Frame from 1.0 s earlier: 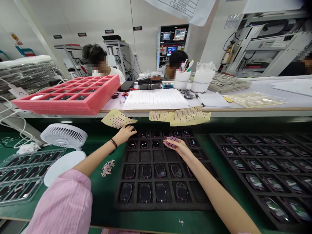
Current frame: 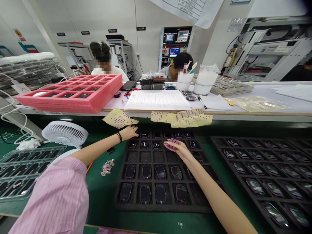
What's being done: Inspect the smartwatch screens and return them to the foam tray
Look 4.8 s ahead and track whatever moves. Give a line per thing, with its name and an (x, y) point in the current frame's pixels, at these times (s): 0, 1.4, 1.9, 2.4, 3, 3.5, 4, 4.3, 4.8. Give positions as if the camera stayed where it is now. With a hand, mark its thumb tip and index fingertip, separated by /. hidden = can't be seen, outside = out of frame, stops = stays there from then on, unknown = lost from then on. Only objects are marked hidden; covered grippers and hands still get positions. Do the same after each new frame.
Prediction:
stack of purple smartwatches: (172, 144) (173, 144) (173, 144) (173, 144) (174, 142) (179, 143) (175, 152) (176, 147) (164, 148)
right hand: (168, 142)/(168, 140) (168, 143)/(168, 140) (168, 143)/(168, 141) (168, 142)/(168, 141) (171, 139)/(171, 138) (176, 136)/(179, 137) (169, 156)/(171, 151) (167, 151)/(169, 149) (158, 145)/(159, 152)

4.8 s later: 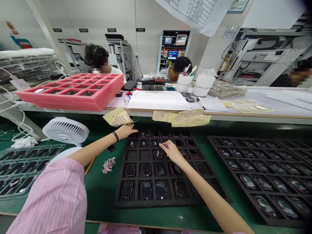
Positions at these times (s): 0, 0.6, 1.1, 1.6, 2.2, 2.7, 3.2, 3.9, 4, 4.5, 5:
purple smartwatch bodies: hidden hidden hidden hidden (194, 151) (195, 152) (193, 152) (166, 141) (165, 144) (166, 147) (167, 148)
left hand: (130, 131)/(137, 132) (140, 156)/(141, 149) (140, 155)/(143, 145) (138, 156)/(142, 147) (138, 156)/(142, 148) (136, 157)/(139, 152) (141, 155)/(139, 151) (166, 149)/(166, 140) (164, 149)/(166, 142) (167, 153)/(170, 141) (166, 153)/(171, 144)
right hand: (159, 144)/(160, 150) (146, 160)/(143, 151) (179, 150)/(180, 152) (185, 148)/(191, 155) (191, 152)/(198, 154) (191, 154)/(197, 155) (189, 150)/(193, 154) (162, 143)/(163, 143) (161, 144)/(162, 144) (166, 149)/(162, 146) (165, 152)/(162, 147)

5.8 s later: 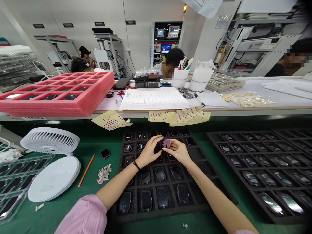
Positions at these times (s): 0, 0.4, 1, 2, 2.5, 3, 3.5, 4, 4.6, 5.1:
purple smartwatch with black screen: (159, 146) (156, 146) (157, 148) (158, 147) (158, 149) (168, 148) (189, 154) (190, 153) (188, 153) (145, 161)
purple smartwatch bodies: (167, 144) (166, 146) (165, 146) (165, 145) (166, 146) (176, 148) (196, 153) (197, 153) (197, 151) (193, 153)
left hand: (161, 150)/(165, 138) (159, 144)/(161, 144) (162, 146)/(160, 151) (161, 147)/(162, 144) (159, 152)/(168, 141) (172, 154)/(177, 142) (192, 159)/(199, 149) (191, 159)/(198, 149) (190, 160)/(191, 149) (146, 166)/(148, 164)
right hand: (163, 149)/(165, 142) (164, 149)/(163, 143) (163, 149)/(162, 144) (163, 149)/(162, 145) (163, 149)/(162, 145) (173, 150)/(172, 146) (194, 156)/(190, 151) (194, 155)/(190, 151) (198, 145)/(193, 148) (187, 159)/(184, 147)

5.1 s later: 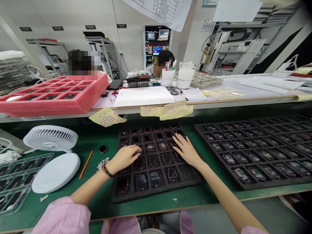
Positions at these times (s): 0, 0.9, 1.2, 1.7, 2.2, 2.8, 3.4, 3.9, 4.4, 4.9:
purple smartwatch with black screen: (139, 150) (125, 153) stops
purple smartwatch bodies: (180, 141) (174, 145) stops
stack of purple smartwatches: hidden (125, 166) (137, 165) (141, 163) (154, 160) (159, 163) (159, 166) (159, 166) (159, 163) (161, 161)
left hand: (140, 154)/(142, 153) (125, 169)/(129, 160) (137, 169)/(141, 160) (141, 169)/(145, 160) (155, 166)/(156, 160) (160, 157)/(163, 156) (160, 161)/(160, 162) (158, 159)/(160, 162) (157, 156)/(162, 160) (161, 151)/(165, 154)
right hand: (175, 147)/(173, 138) (177, 161)/(175, 152) (177, 162)/(174, 153) (178, 162)/(174, 153) (177, 162)/(174, 154) (166, 169)/(161, 161) (163, 172)/(162, 163) (165, 170)/(161, 163) (158, 169)/(163, 159) (164, 166)/(168, 154)

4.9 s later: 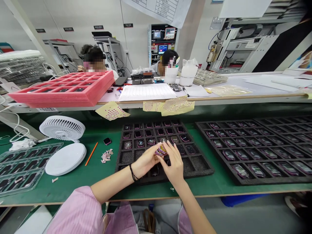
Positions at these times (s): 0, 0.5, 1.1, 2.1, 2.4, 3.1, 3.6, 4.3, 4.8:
stack of purple smartwatches: (160, 151) (156, 153) (171, 151) (135, 160) (136, 162) (137, 159) (136, 161) (135, 167) (129, 176)
left hand: (161, 143)/(164, 145) (155, 158)/(158, 153) (170, 156)/(170, 152) (133, 164)/(132, 147) (109, 154)/(111, 153) (121, 158)/(126, 155) (123, 168)/(129, 167) (126, 178)/(128, 180) (123, 184)/(122, 178)
right hand: (163, 156)/(166, 144) (177, 155)/(176, 146) (179, 156)/(177, 148) (136, 155)/(134, 151) (137, 155)/(132, 153) (138, 153)/(132, 152) (137, 153)/(129, 152) (134, 159)/(127, 159) (129, 168)/(125, 169)

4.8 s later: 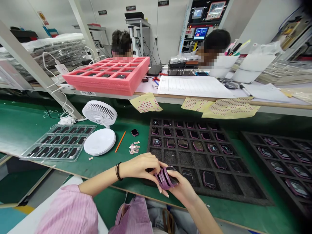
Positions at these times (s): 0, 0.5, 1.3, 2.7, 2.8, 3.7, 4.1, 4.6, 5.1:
stack of purple smartwatches: (166, 178) (164, 170) (169, 166) (172, 164) (173, 164) (174, 161) (172, 161) (174, 162) (177, 162)
left hand: (160, 186)/(157, 177) (134, 150)/(132, 150) (134, 150)/(132, 150) (167, 155)/(169, 155) (167, 156)/(170, 156) (135, 146)/(133, 147) (147, 148)/(147, 146) (168, 157)/(169, 154) (170, 161)/(173, 153)
right hand: (166, 170)/(160, 169) (166, 162)/(159, 151) (172, 159)/(165, 149) (173, 162)/(180, 148) (175, 162)/(182, 148) (176, 157)/(180, 145) (176, 157)/(178, 144) (176, 159)/(179, 146) (178, 160)/(184, 147)

